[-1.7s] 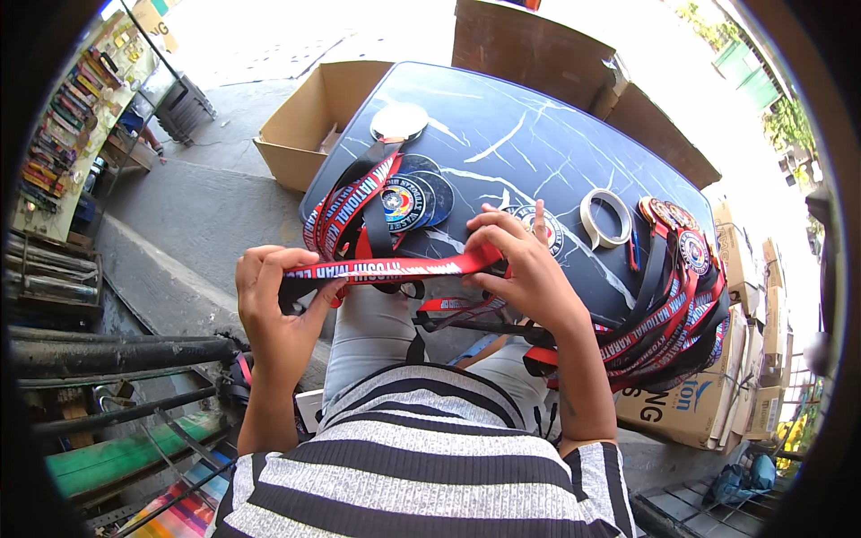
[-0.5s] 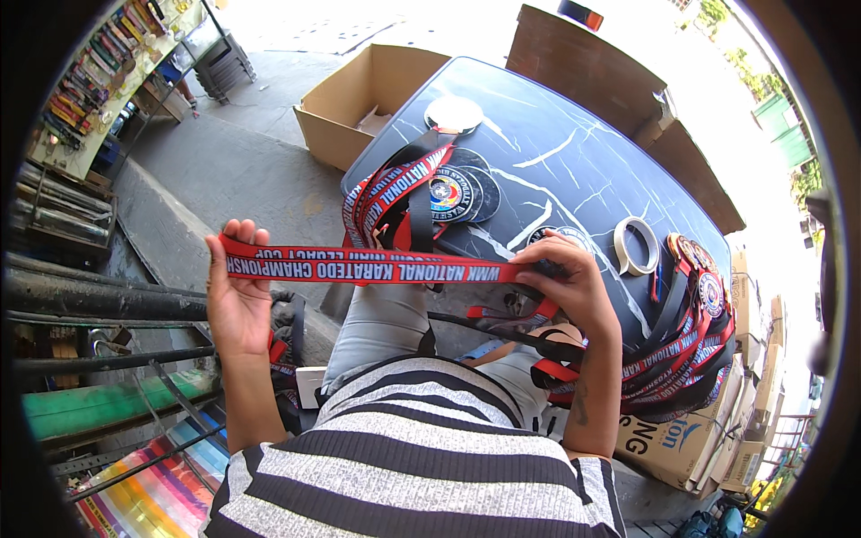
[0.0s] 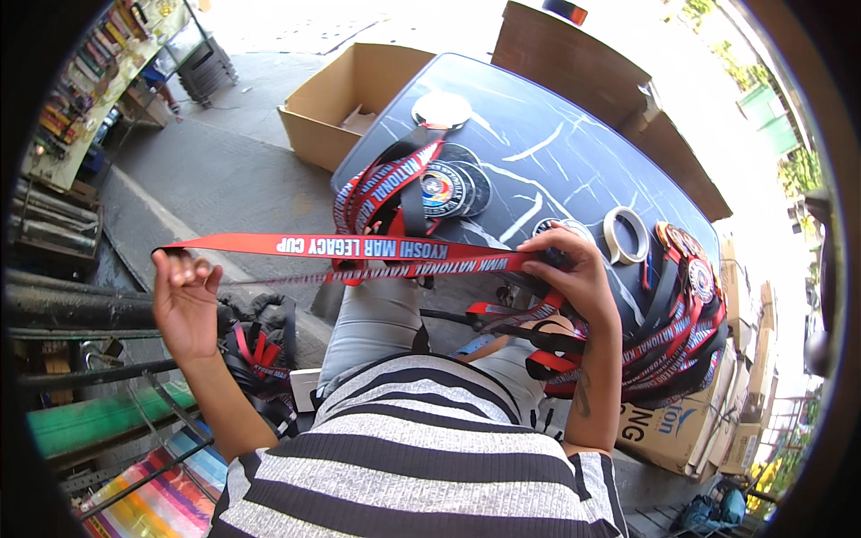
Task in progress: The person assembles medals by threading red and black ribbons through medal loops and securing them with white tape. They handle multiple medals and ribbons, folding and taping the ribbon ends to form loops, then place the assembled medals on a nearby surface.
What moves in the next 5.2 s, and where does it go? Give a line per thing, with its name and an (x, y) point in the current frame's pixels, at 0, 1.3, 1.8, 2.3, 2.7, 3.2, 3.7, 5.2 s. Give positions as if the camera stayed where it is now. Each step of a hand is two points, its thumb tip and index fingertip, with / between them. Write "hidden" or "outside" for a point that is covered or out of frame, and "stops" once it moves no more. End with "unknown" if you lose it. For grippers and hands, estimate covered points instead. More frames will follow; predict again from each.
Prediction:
medal with red and black ribbon: (558, 242) (468, 237) (480, 249) (430, 298) (296, 424) (415, 399) (563, 373) (487, 342)
bronze medal with red and black ribbon: hidden (577, 276) (487, 372) (415, 371) (460, 391) (571, 414) (592, 427) (500, 341)
left hand: (148, 265)/(170, 280) (507, 279)/(524, 292) (135, 283)/(171, 241) unknown
right hand: (527, 264)/(524, 253) (545, 278)/(590, 251) (499, 383)/(497, 366) (441, 373)/(426, 359) (434, 390)/(423, 380) (569, 412)/(555, 385) (570, 460)/(600, 408) (497, 374)/(492, 322)

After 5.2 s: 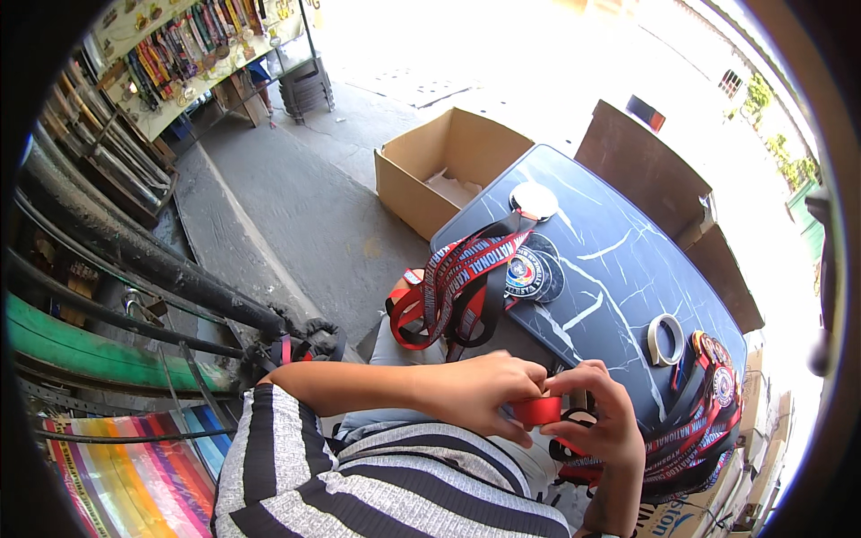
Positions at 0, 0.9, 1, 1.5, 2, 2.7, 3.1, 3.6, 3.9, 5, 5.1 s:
medal with red and black ribbon: (535, 410) (549, 395) (556, 390) (505, 349) (499, 334) (518, 331) (506, 358) (505, 366) (527, 367) (500, 374) (493, 366)
bronze medal with red and black ribbon: (549, 410) (565, 401) (562, 389) hidden hidden hidden hidden hidden hidden hidden hidden
medal with red and black ribbon: (523, 273) (523, 273) (523, 273) (518, 269) (524, 317) (528, 379) hidden hidden hidden hidden hidden
silver medal with red and black ribbon: hidden hidden hidden hidden (522, 268) (522, 268) (522, 268) (544, 290) (566, 387) (465, 375) (467, 377)
left hand: (524, 450)/(532, 419) (541, 424)/(555, 413) (541, 416)/(550, 413) (507, 345)/(524, 366) (497, 351)/(526, 323) (503, 386)/(526, 243) (498, 389)/(524, 371) (520, 384)/(533, 363) (544, 387)/(552, 372) (505, 396)/(514, 383) (498, 384)/(504, 372)
right hand: (540, 437)/(548, 392) (559, 415)/(561, 379) (559, 408)/(567, 364) (511, 288)/(527, 247) (536, 362)/(535, 349) (496, 390)/(501, 375) (515, 401)/(521, 390) (555, 320)/(555, 300) (551, 416)/(559, 405) (482, 429)/(478, 416) (495, 431)/(493, 415)

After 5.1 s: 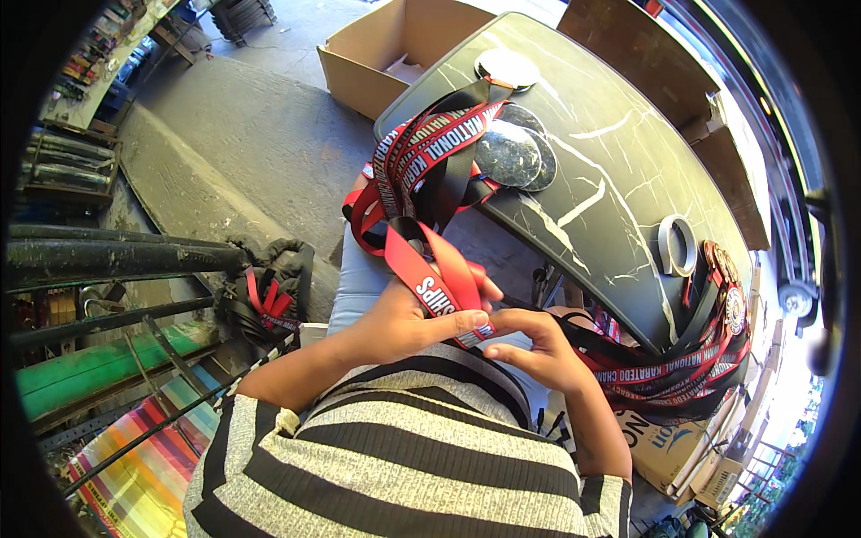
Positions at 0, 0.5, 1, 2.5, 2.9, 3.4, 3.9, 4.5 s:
medal with red and black ribbon: (471, 280) (475, 335) (483, 337) hidden (479, 262) (504, 302) (482, 294) (508, 337)
silver medal with red and black ribbon: (441, 293) (498, 312) (504, 315) hidden hidden hidden hidden hidden
medal with red and black ribbon: (507, 153) (507, 153) (507, 153) (477, 303) (500, 316) (563, 319) (509, 314) hidden
left hand: (479, 305)/(487, 286) (488, 374)/(498, 359) (492, 329)/(498, 368) (485, 281)/(501, 253) (502, 304)/(511, 265) (491, 417)/(536, 287) (508, 327)/(509, 298) (514, 367)/(523, 365)
right hand: (484, 354)/(479, 333) (527, 317)/(519, 302) (510, 239)/(516, 209) (491, 335)/(486, 322) (520, 356)/(508, 309) (538, 335)/(511, 355) (521, 329)/(498, 341) (531, 224)/(536, 178)

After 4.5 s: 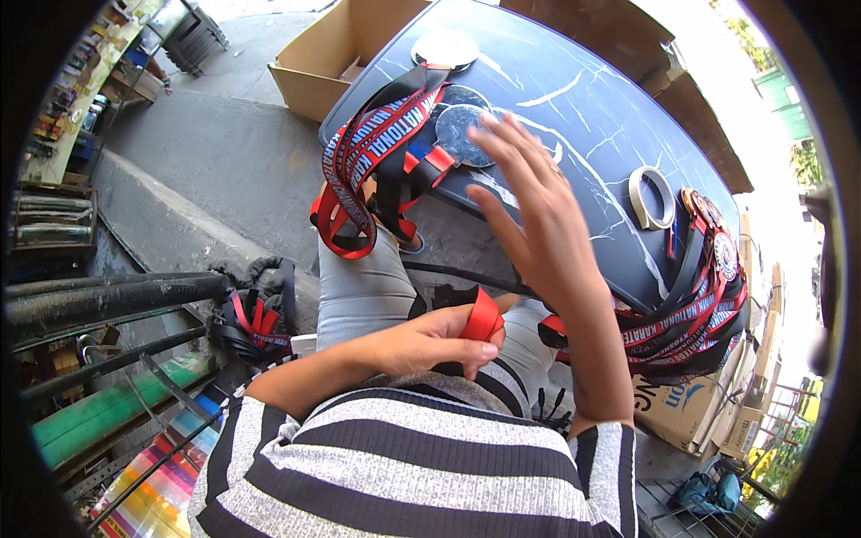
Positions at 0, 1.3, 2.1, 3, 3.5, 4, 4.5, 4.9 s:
medal with red and black ribbon: (482, 317) (461, 216) (464, 307) (445, 250) (453, 266) (450, 279) (425, 246) (378, 232)
gold medal with red and black ribbon: (465, 134) (595, 194) (537, 355) (475, 286) (500, 305) (514, 314) (483, 297) (468, 312)
left hand: (492, 348)/(504, 344) (494, 238)/(500, 209) (492, 322)/(507, 289) (481, 294)/(471, 266) (461, 294)/(479, 290) (458, 311)/(478, 306) (441, 280)/(436, 251) (419, 251)/(405, 232)
right hand: (485, 199)/(482, 152) (594, 183)/(603, 150) (509, 356)/(516, 317) (480, 326)/(471, 320) (501, 324)/(484, 315) (535, 344)/(519, 319) (533, 327)/(522, 303) (530, 366)/(512, 334)

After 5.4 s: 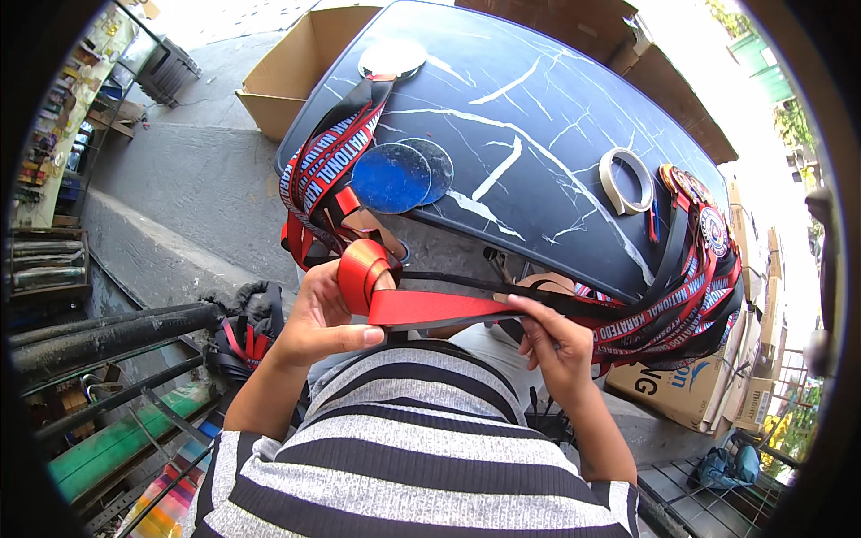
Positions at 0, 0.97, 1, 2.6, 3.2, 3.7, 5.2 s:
medal with red and black ribbon: (361, 273) (403, 286) (403, 287) (321, 275) (343, 274) (380, 322) (343, 249)
blue-backed medal with red and black ribbon: (391, 178) (391, 178) (391, 178) (434, 302) (406, 307) (414, 323) hidden
medal with red and black ribbon: (426, 171) (426, 171) (426, 171) (426, 171) (426, 171) (426, 171) (354, 276)
left hand: (379, 340)/(383, 294) (390, 300)/(429, 321) (390, 300)/(434, 321) (389, 287)/(402, 278) (399, 285)/(393, 273) (401, 375)/(415, 375) (386, 280)/(379, 255)
right hand: (523, 327)/(512, 299) (452, 338)/(446, 311) (451, 335)/(445, 305) (478, 313)/(473, 304) (428, 318)/(423, 320) (442, 295)/(432, 291) (422, 322)/(412, 316)

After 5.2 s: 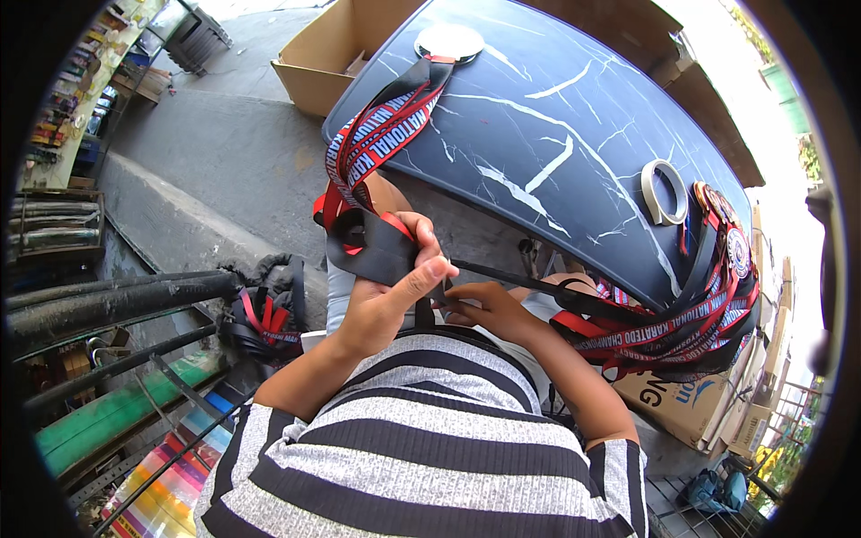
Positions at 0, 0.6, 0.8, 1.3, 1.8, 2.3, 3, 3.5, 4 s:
medal with red and black ribbon: (394, 226) (416, 257) (404, 259) (388, 254) (409, 276) (425, 293) (427, 286) (429, 281) (411, 267)
medal with red and black ribbon: (390, 256) (440, 290) (451, 295) (439, 259) hidden hidden hidden hidden hidden
shiny medal with red and black ribbon: (449, 43) (449, 43) (449, 43) (449, 43) (449, 43) (498, 92) (439, 287) (394, 271) (429, 308)
left hand: (436, 261)/(430, 236) (460, 292)/(454, 261) (444, 285)/(442, 256) (405, 284)/(428, 271) (416, 310)/(457, 325) (465, 337)/(486, 251) (457, 311)/(466, 292) (466, 299)/(473, 285) (420, 327)/(470, 267)
right hand: (451, 309)/(441, 302) (465, 308)/(451, 305) (467, 298)/(455, 299) (471, 273)/(464, 278) (495, 108)/(453, 80) (493, 93)/(482, 76) (492, 301)/(501, 292) (468, 309)/(458, 297) (478, 299)/(470, 294)

